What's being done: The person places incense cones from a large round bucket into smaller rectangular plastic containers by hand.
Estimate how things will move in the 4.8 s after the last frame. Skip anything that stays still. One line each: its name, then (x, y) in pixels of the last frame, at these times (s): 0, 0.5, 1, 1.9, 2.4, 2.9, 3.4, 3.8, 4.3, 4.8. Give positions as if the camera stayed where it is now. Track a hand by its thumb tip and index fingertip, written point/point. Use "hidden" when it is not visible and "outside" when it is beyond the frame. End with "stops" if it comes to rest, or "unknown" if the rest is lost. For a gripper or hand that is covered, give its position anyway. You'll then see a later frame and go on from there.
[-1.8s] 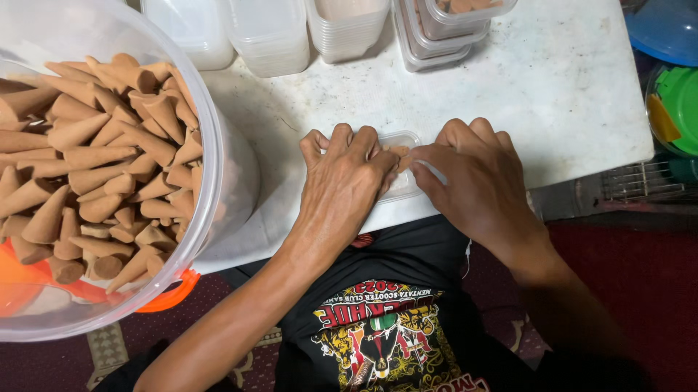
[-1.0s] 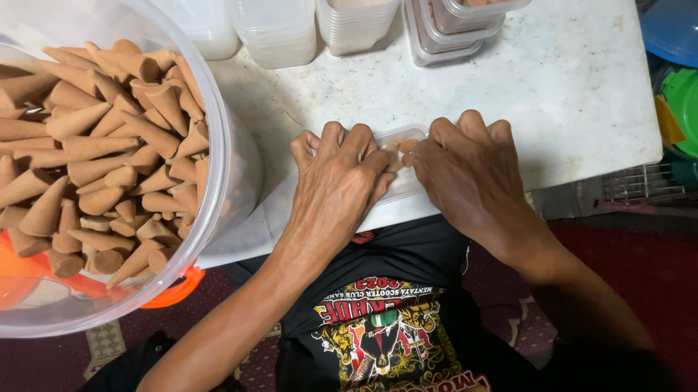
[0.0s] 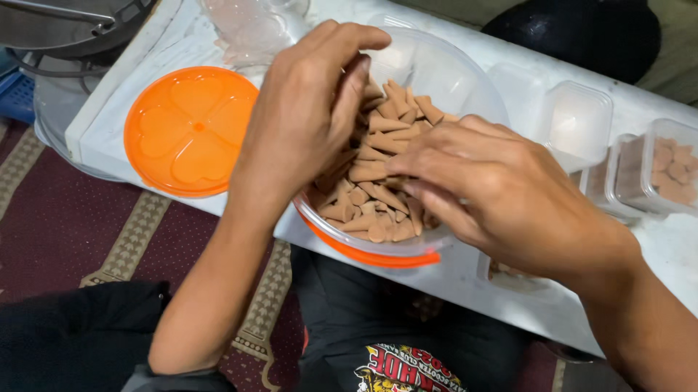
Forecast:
left hand: (360, 65)/(385, 42) (351, 78)/(371, 56) (362, 89)/(375, 74) (369, 104)/(374, 95) (369, 131)/(358, 131) (355, 131)/(361, 123) (381, 121)/(362, 121) (385, 173)/(408, 178) (418, 244)/(432, 195) (389, 175)/(388, 167)
right hand: (406, 189)/(386, 168) (427, 175)/(437, 187) (412, 162)/(425, 173) (428, 200)/(422, 203) (442, 233)/(426, 223) (459, 199)/(476, 218) (475, 207)/(461, 221) (479, 180)/(467, 191) (495, 196)/(486, 207) (462, 205)/(449, 181)

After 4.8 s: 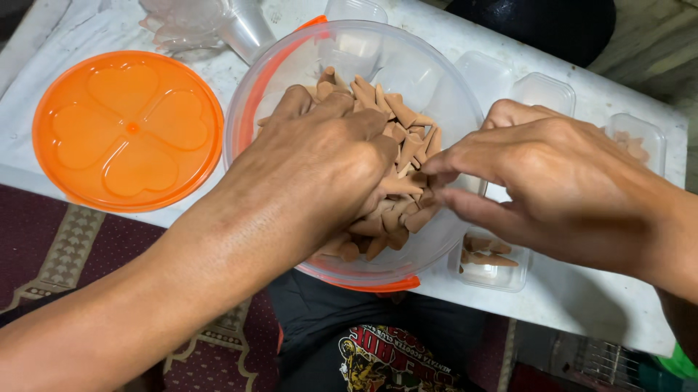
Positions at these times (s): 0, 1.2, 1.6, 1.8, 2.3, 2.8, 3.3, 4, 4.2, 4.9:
brown incense cone: hidden hidden hidden hidden (452, 164) (608, 267) (500, 262) (500, 269) hidden hidden
left hand: (365, 176)/(364, 166) (322, 161)/(335, 171) (327, 139)/(328, 144) (331, 150)/(329, 153) (439, 167)/(439, 162) (608, 249)/(595, 265) (491, 247)/(476, 245) (499, 265)/(488, 263) (540, 324)/(533, 321) (327, 105)/(334, 94)
right hand: (442, 206)/(427, 179) (438, 135)/(472, 156) (399, 164)/(426, 161) (433, 173)/(454, 171) (485, 205)/(481, 161) (612, 271)/(611, 263) (505, 268)/(504, 265) (511, 281)/(499, 271) (560, 266)/(549, 261) (407, 142)/(416, 156)

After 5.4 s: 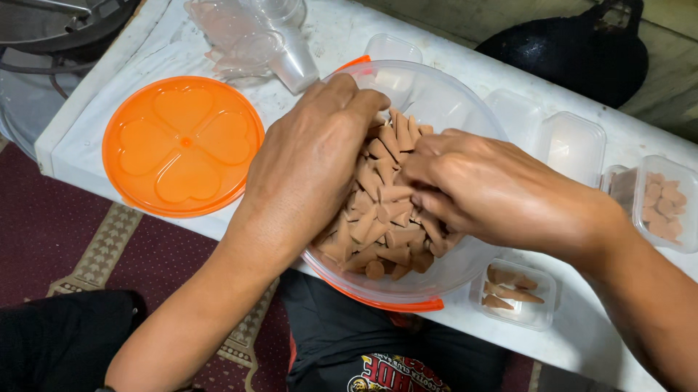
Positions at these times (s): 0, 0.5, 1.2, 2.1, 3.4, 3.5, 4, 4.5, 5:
brown incense cone: hidden hidden hidden (584, 273) (541, 288) (540, 288) (526, 293) (529, 297) hidden
left hand: (366, 137)/(376, 110) (368, 166)/(398, 146) (360, 166)/(384, 150) (548, 260)/(557, 255) (528, 281)/(547, 270) (526, 282)/(535, 273) (523, 290)/(510, 288) (535, 297)/(531, 287) (558, 355)/(553, 320)
right hand: (422, 195)/(430, 204) (445, 179)/(427, 174) (435, 196)/(430, 196) (576, 273)/(589, 261) (548, 291)/(539, 296) (550, 293)/(536, 294) (541, 301)/(530, 299) (545, 304)/(535, 300) (563, 271)/(556, 261)

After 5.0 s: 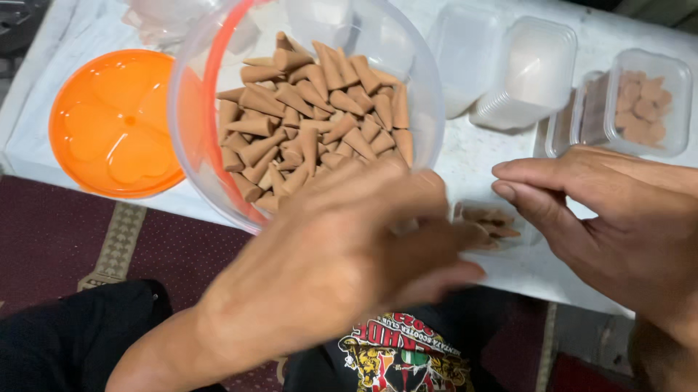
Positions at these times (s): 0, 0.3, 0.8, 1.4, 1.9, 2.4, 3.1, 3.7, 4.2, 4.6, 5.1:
brown incense cone: hidden hidden hidden hidden hidden hidden hidden (354, 164) (470, 221) (517, 245) (524, 233)
left hand: (476, 271)/(468, 233) (279, 87)/(296, 72) (257, 97)/(291, 44) (252, 118)/(288, 51) (122, 48)/(162, 19) (141, 87)/(170, 48) (143, 90)/(178, 56) (284, 133)/(318, 88) (496, 228)/(540, 221) (518, 231)/(530, 222) (498, 222)/(505, 212)
right hand: (503, 184)/(497, 174) (386, 187)/(340, 162) (393, 108)/(415, 123) (370, 127)/(370, 115) (244, 164)/(197, 145) (301, 135)/(333, 133) (292, 149)/(265, 145) (362, 178)/(355, 153) (541, 243)/(543, 239) (521, 253)/(516, 239) (536, 242)/(538, 240)

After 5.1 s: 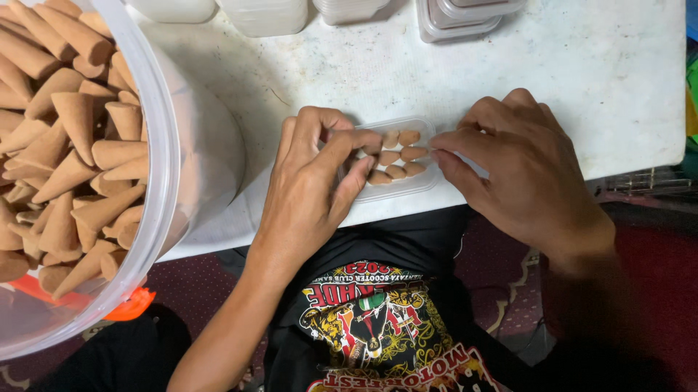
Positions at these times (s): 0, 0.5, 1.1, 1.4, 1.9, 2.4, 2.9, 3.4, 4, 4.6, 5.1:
small clear rectangular plastic container: (389, 159) (389, 159) (389, 159) (390, 158) (392, 167) (388, 173) (394, 175) (393, 175) (403, 172) stops
left hand: (369, 157)/(376, 139) (406, 154)/(395, 165) (400, 156)/(396, 168) (349, 144)/(358, 117) (351, 182)/(353, 152) (365, 214)/(329, 156) (343, 165)/(342, 127) (349, 202)/(334, 151) unknown
right hand: (438, 153)/(440, 149) (434, 156)/(451, 165) (427, 145)/(445, 162) (456, 145)/(456, 125) (444, 162)/(449, 126) (430, 159)/(435, 121) (442, 178)/(440, 145) (441, 167)/(444, 137) (6, 193)/(63, 192) outside/(64, 210) outside

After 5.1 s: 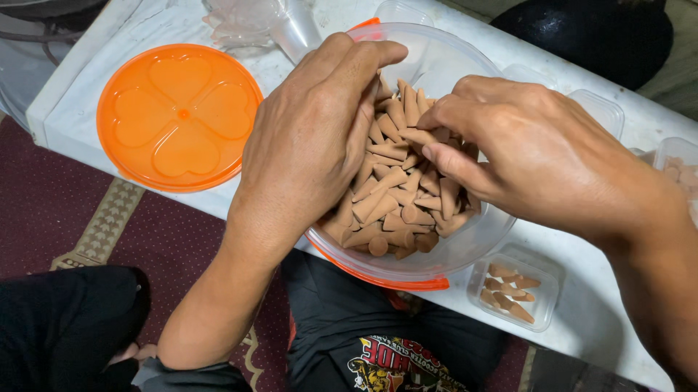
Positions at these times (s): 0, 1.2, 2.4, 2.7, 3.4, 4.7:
brown incense cone: hidden hidden (609, 303) (605, 303) (580, 289) (552, 275)
brown incense cone: hidden hidden hidden (599, 299) (533, 271) (537, 271)
left hand: (364, 99)/(397, 51) (336, 65)/outside (659, 326)/(645, 320) (631, 320)/(626, 278) (537, 275)/(540, 271) (546, 274)/(544, 269)
right hand: (431, 149)/(432, 142) (364, 169)/(394, 178) (605, 322)/(618, 294) (600, 318)/(646, 291) (577, 292)/(596, 286) (547, 279)/(553, 271)

